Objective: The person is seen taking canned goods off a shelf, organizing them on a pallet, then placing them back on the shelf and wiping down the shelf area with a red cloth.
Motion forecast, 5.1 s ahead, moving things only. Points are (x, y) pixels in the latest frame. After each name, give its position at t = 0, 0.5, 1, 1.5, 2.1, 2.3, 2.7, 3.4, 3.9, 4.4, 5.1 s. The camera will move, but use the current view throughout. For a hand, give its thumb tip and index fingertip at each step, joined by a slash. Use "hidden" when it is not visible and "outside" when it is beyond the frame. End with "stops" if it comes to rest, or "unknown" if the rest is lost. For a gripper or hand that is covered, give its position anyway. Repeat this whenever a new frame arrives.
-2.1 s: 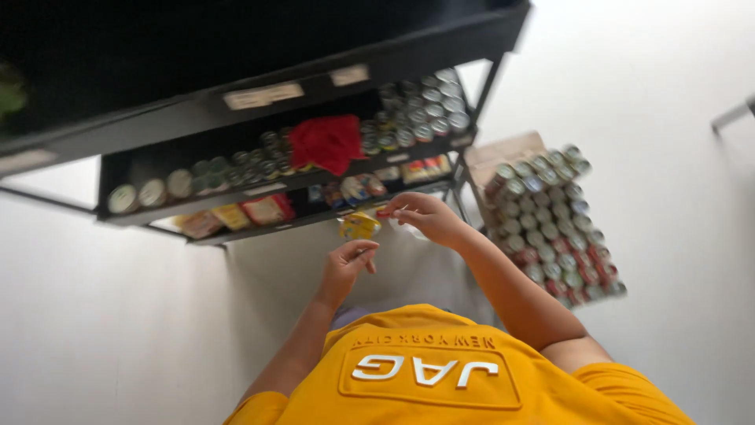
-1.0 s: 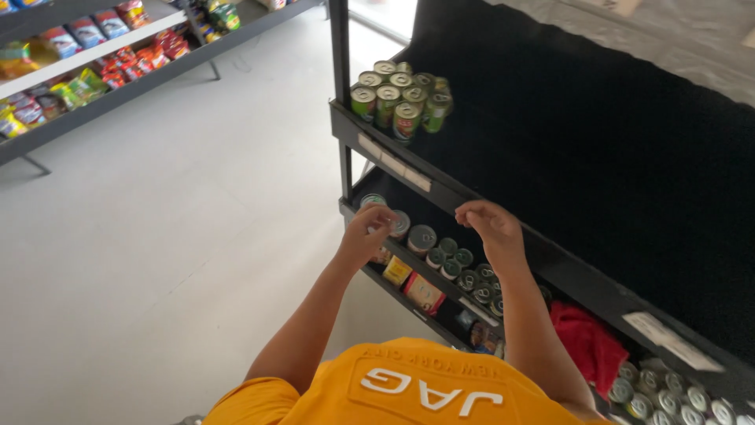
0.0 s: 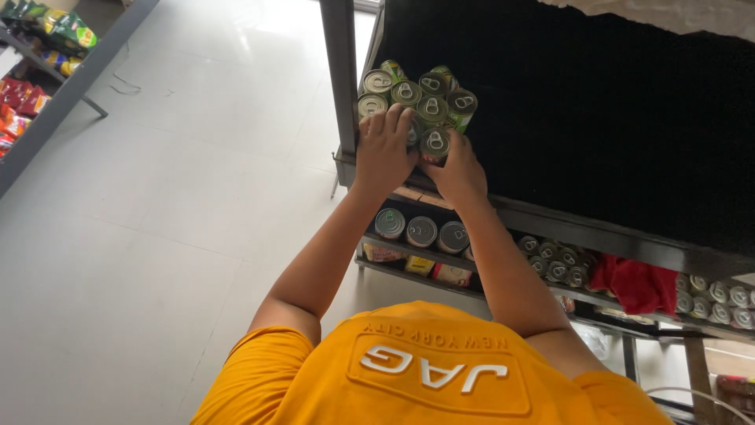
green-label sardine can: (408, 133) (415, 140) (421, 149) (419, 144) (429, 140) (482, 134) (667, 350) outside outside outside outside
green-label sardine can: hidden hidden hidden hidden hidden hidden (613, 359) outside outside outside outside
green-label sardine can: (460, 109) (460, 109) (460, 109) (460, 109) (508, 103) (624, 149) outside outside outside outside outside
green-label sardine can: (434, 145) (445, 148) (459, 145) (456, 136) (492, 139) (602, 193) outside outside outside outside outside
left hand: (414, 146)/(411, 109) (421, 155)/(413, 114) (434, 158)/(425, 123) (425, 158)/(417, 122) (440, 153)/(425, 117) (484, 150)/(469, 96) (656, 369)/(654, 321) outside outside outside outside
right hand: (423, 159)/(447, 133) (428, 166)/(447, 145) (438, 158)/(461, 141) (441, 156)/(460, 119) (476, 158)/(494, 112) (586, 218)/(619, 173) outside outside outside outside outside

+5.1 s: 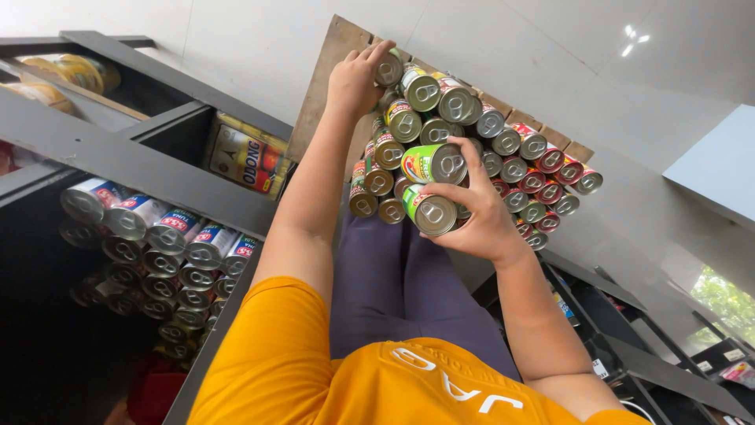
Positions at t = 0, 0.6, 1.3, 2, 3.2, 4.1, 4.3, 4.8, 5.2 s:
green-label sardine can: (364, 118) (365, 97) (381, 88) (381, 88) (381, 88) (381, 88) (381, 88) (381, 88) hidden
green-label sardine can: (434, 164) (426, 166) (397, 170) (350, 127) (369, 111) (369, 111) (369, 111) (369, 111) hidden
green-label sardine can: (429, 209) (429, 208) (407, 208) (401, 229) (340, 154) (364, 132) (364, 132) (364, 132) hidden
left hand: (372, 90)/(391, 43) (374, 118)/(346, 69) (346, 135)/(357, 103) (353, 137)/(329, 119) (343, 181)/(323, 149) (358, 182)/(345, 165) (362, 259)/(355, 239) outside outside
right hand: (426, 231)/(422, 192) (420, 234)/(414, 196) (397, 237)/(384, 207) (400, 270)/(378, 240) (339, 218)/(321, 181) (367, 272)/(362, 270) (356, 373)/(349, 371) outside outside

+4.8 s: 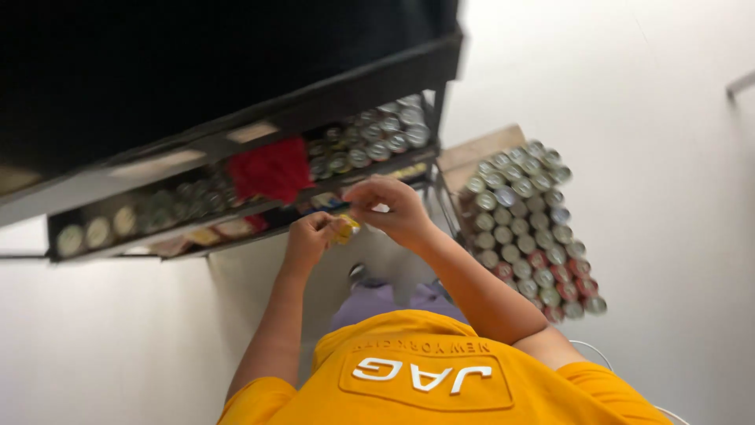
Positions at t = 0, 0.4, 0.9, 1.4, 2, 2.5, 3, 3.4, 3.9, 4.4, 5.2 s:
left hand: (343, 222)/(339, 231) (138, 322)/(145, 326) outside outside outside outside outside outside outside outside outside
right hand: (350, 214)/(348, 203) (103, 317)/(121, 314) outside outside outside outside outside outside outside outside outside

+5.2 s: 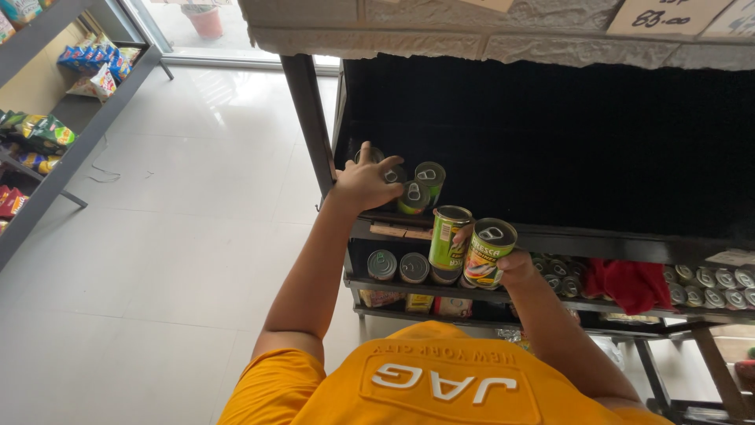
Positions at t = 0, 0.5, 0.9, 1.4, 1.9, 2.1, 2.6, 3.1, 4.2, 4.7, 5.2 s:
green-label sardine can: (448, 237) (444, 232) (451, 222) (490, 227) (656, 372) outside outside outside outside outside outside
green-label sardine can: (488, 253) (484, 245) (490, 237) (521, 249) (656, 416) outside outside outside outside outside outside
green-label sardine can: (393, 178) (393, 176) (393, 173) (450, 174) (722, 423) outside outside outside outside stops
green-label sardine can: (369, 157) (369, 155) (370, 151) (438, 130) (743, 385) outside outside outside outside outside outside
green-label sardine can: hidden hidden hidden hidden hidden hidden hidden outside hidden outside (747, 325)
left hand: (409, 191)/(398, 162) (390, 198)/(386, 165) (394, 190)/(386, 158) (448, 195)/(450, 142) outside/(710, 395) outside outside outside outside outside (751, 319)/outside
right hand: (505, 266)/(461, 229) (494, 262)/(447, 225) (502, 251)/(468, 225) (529, 251)/(510, 232) outside/(653, 385) outside outside outside outside outside outside

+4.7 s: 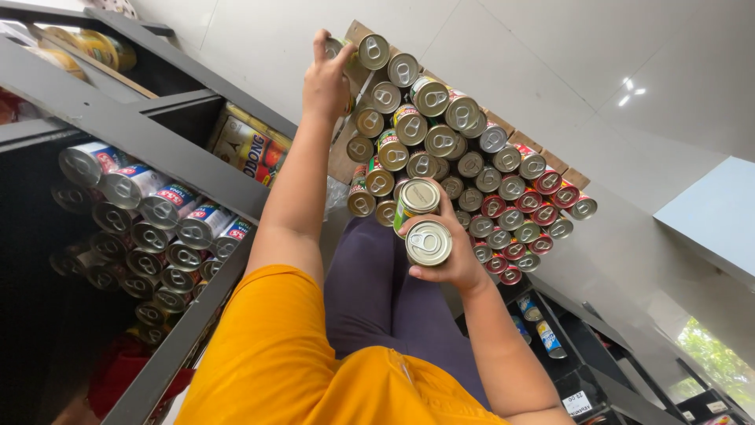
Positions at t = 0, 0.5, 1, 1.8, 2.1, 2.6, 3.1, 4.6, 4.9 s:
green-label sardine can: (415, 204) (416, 209) (420, 205) (423, 202) (402, 200) (350, 194) (319, 172) (337, 168) (337, 168)
green-label sardine can: (428, 243) (428, 247) (432, 241) (435, 238) (414, 240) (359, 244) (404, 228) (326, 132) (323, 141)
green-label sardine can: (335, 50) (344, 63) (358, 77) stops
green-label sardine can: (347, 104) (337, 126) (336, 127) (345, 106) stops
left hand: (333, 72)/(354, 50) (341, 96)/(324, 53) (331, 102)/(342, 70) (334, 89)/(335, 84) (331, 97)/(319, 84) (359, 213)/(345, 162) (334, 184)/(309, 157) (341, 131)/(314, 112) (331, 153)/(310, 129)
right hand: (409, 277)/(401, 236) (411, 278)/(403, 240) (415, 272)/(407, 235) (416, 270)/(409, 231) (396, 273)/(389, 235) (349, 276)/(341, 227) (381, 258)/(387, 219) (358, 221)/(350, 214) (363, 247)/(355, 242)

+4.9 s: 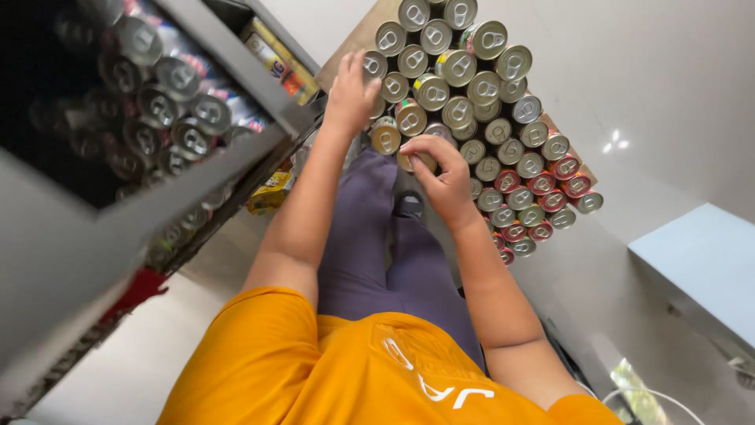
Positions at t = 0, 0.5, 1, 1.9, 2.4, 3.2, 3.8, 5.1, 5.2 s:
green-label sardine can: hidden hidden outside outside outside outside outside (368, 133) (366, 133)
green-label sardine can: hidden hidden outside outside outside outside outside (349, 72) (352, 72)
left hand: (377, 81)/(360, 50) (344, 400)/(344, 379) outside outside outside outside outside (360, 85)/(333, 61) (364, 86)/(341, 61)
right hand: (410, 163)/(405, 154) (390, 399)/(375, 403) outside outside outside outside outside (455, 214)/(453, 195) (459, 208)/(457, 189)

